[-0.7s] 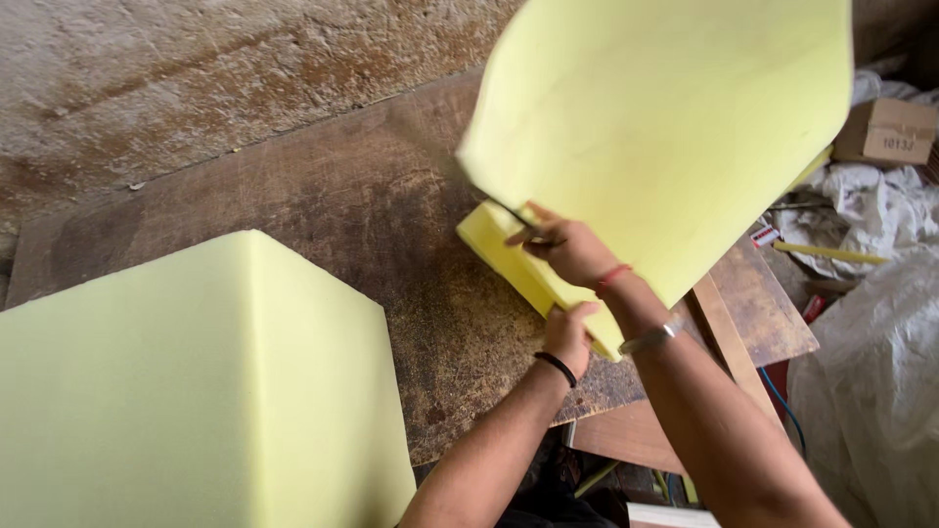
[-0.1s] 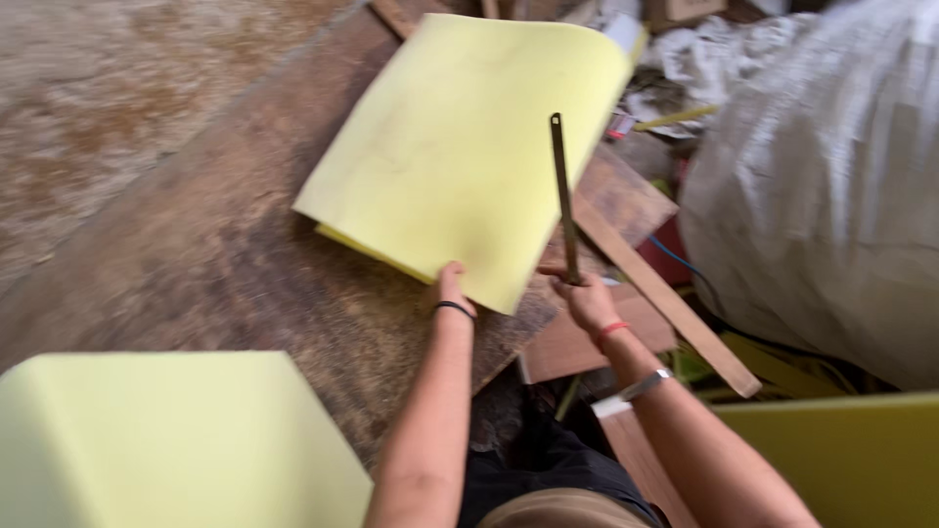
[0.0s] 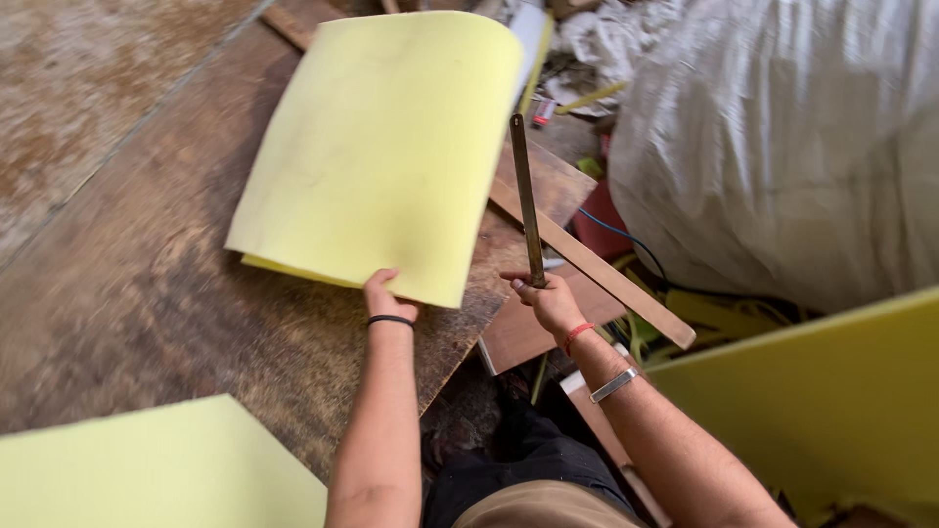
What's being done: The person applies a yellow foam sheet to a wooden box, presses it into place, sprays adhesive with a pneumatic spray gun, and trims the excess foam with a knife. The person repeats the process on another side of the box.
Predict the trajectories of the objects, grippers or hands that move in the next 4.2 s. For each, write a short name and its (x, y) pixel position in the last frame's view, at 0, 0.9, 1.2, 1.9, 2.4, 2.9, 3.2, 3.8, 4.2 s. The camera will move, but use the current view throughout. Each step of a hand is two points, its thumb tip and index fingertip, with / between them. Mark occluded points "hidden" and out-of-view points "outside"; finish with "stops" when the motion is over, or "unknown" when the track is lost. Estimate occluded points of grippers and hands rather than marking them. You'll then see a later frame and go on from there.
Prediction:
folded yellow foam sheet: (379, 154) outside outside outside outside outside stops
long steel knife blade: (527, 202) outside outside outside outside outside outside outside outside
left hand: (396, 259)/(400, 250) outside outside outside outside outside outside outside outside
right hand: (514, 280)/(503, 273) outside outside outside outside outside outside outside outside

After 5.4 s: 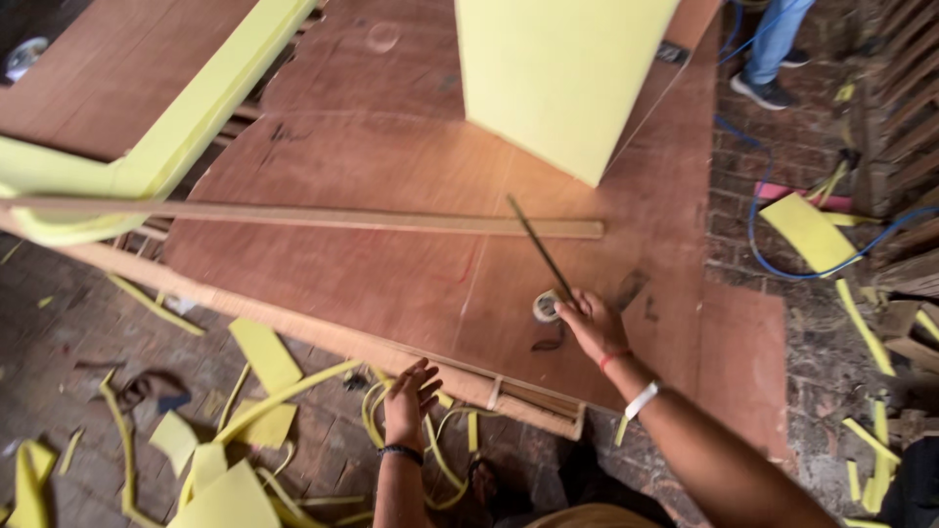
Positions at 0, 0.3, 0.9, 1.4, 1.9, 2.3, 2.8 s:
long steel knife blade: (541, 251) (653, 257) (796, 270) (877, 251) (933, 233) outside outside
left hand: (415, 371)/(424, 360) (482, 322)/(490, 315) (619, 309)/(627, 307) (762, 314)/(766, 312) (784, 299)/(784, 294) outside outside
right hand: (559, 306)/(568, 303) (657, 313)/(653, 295) (756, 355)/(751, 340) (879, 332)/(867, 322) (919, 328)/(913, 317) outside outside

